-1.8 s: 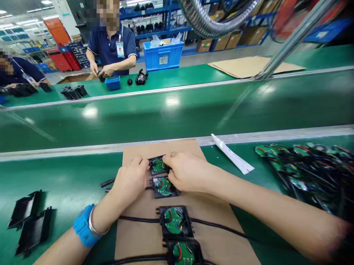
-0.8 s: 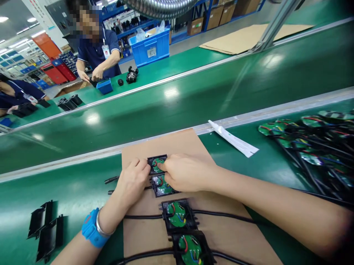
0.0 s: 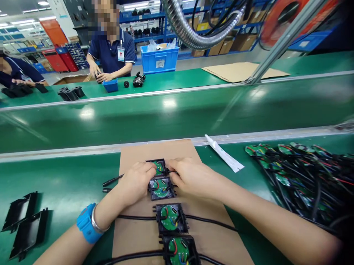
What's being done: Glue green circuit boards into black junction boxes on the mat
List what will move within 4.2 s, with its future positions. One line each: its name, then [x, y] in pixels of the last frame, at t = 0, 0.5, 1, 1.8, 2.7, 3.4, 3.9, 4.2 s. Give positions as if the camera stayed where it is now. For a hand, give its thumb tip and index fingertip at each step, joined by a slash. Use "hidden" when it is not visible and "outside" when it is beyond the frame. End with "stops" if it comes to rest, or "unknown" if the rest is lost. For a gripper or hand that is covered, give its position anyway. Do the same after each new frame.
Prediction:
bunch of junction boxes with circuit boards and cables: [168, 213] [168, 213] [168, 213] [168, 213] [165, 209] [161, 186] [133, 120] [70, 134]
left hand: [148, 176]/[154, 178] [150, 178]/[161, 171] [151, 176]/[163, 169] [139, 169]/[143, 170] outside/[138, 259] [128, 195]/[128, 189] [117, 127]/[114, 121] [55, 145]/[41, 130]
right hand: [175, 172]/[175, 176] [174, 168]/[171, 171] [171, 166]/[170, 169] [154, 174]/[152, 172] unknown

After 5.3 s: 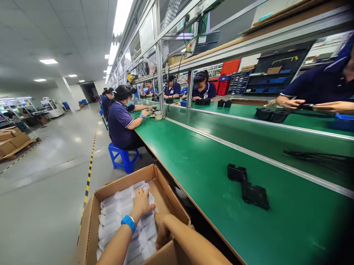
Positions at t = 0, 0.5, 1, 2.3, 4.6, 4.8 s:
empty black junction box: [237, 173] [237, 173] [237, 173] [324, 240] hidden hidden
empty black junction box: [255, 195] [255, 195] [255, 195] outside hidden hidden
white wrapping sheet bundle of black boxes: [147, 225] [157, 218] [151, 219] [249, 188] hidden [311, 226]
left hand: [150, 199]/[147, 192] [154, 197]/[150, 190] [148, 192]/[144, 186] [265, 203]/[246, 176] [277, 230]/[244, 195] [284, 240]/[249, 198]

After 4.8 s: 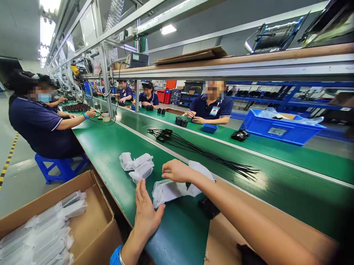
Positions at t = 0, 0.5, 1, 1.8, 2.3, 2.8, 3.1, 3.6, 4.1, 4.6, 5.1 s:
white wrapping sheet bundle of black boxes: [169, 188] [174, 186] [176, 159] [173, 167] [168, 164] [166, 160] [163, 149] [175, 156] [162, 180] [155, 172] [150, 132]
left hand: [157, 202]/[144, 181] [171, 205]/[155, 179] [172, 201]/[158, 175] [144, 183]/[138, 172] [150, 191]/[138, 173] [157, 178]/[139, 164] [157, 176]/[142, 162] [147, 169]/[143, 160] [145, 180]/[149, 177] [149, 175]/[135, 161] [153, 174]/[144, 161]
right hand: [163, 177]/[165, 177] [160, 177]/[160, 174] [177, 114]/[178, 121] [148, 167]/[146, 164] [143, 172]/[142, 169] [146, 144]/[146, 143] [161, 104]/[162, 105] [161, 103]/[167, 105] [145, 161]/[146, 159] [145, 126]/[148, 131] [151, 79]/[154, 83]

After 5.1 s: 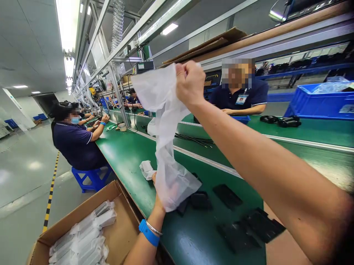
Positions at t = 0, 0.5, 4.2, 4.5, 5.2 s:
empty black junction box: hidden hidden [233, 236] [233, 236] outside
left hand: [177, 185]/[165, 170] [149, 171]/[145, 168] unknown
right hand: [159, 87]/[163, 90] [154, 157]/[155, 152] unknown

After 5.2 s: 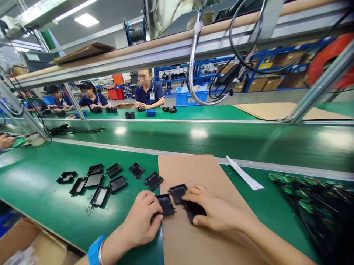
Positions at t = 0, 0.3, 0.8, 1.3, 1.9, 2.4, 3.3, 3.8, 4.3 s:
empty black junction box: [179, 194] [189, 205] [182, 207] [184, 211] stops
empty black junction box: [194, 211] [203, 231] [183, 231] [188, 235] stops
empty black junction box: [165, 205] [181, 185] [185, 191] stops
empty black junction box: [154, 181] [154, 181] [154, 181] [149, 183] [183, 182] [186, 182] hidden hidden hidden
empty black junction box: [137, 171] [137, 171] [140, 170] [147, 170] [183, 166] [184, 166] [186, 170] [181, 169] [181, 169]
bunch of green circuit boards with cables: hidden hidden hidden hidden hidden hidden outside hidden [289, 211]
left hand: [158, 213]/[162, 215] [178, 191]/[180, 195] [141, 173]/[142, 169] [150, 175]/[148, 170] [183, 170]/[181, 166] [183, 173]/[180, 171] [189, 173]/[181, 169] [323, 247]/[320, 206] [331, 229]/[300, 215]
right hand: [195, 219]/[182, 202] [204, 219]/[192, 217] [185, 218]/[183, 220] [181, 214]/[178, 215] [194, 228]/[189, 229] [193, 232]/[188, 226] outside unknown

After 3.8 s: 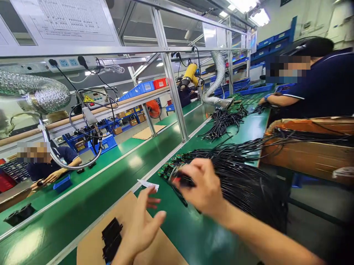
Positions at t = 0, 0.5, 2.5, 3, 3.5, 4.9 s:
bunch of green circuit boards with cables: [180, 179] [115, 223] outside outside outside outside
left hand: [157, 214]/[151, 191] [122, 222]/[123, 219] outside/[76, 227] outside/[67, 232] outside outside
right hand: [179, 175]/[179, 168] [175, 186]/[168, 175] [50, 181]/[62, 189] [53, 198]/[74, 202] [149, 169]/[157, 166] [114, 226]/[114, 228]

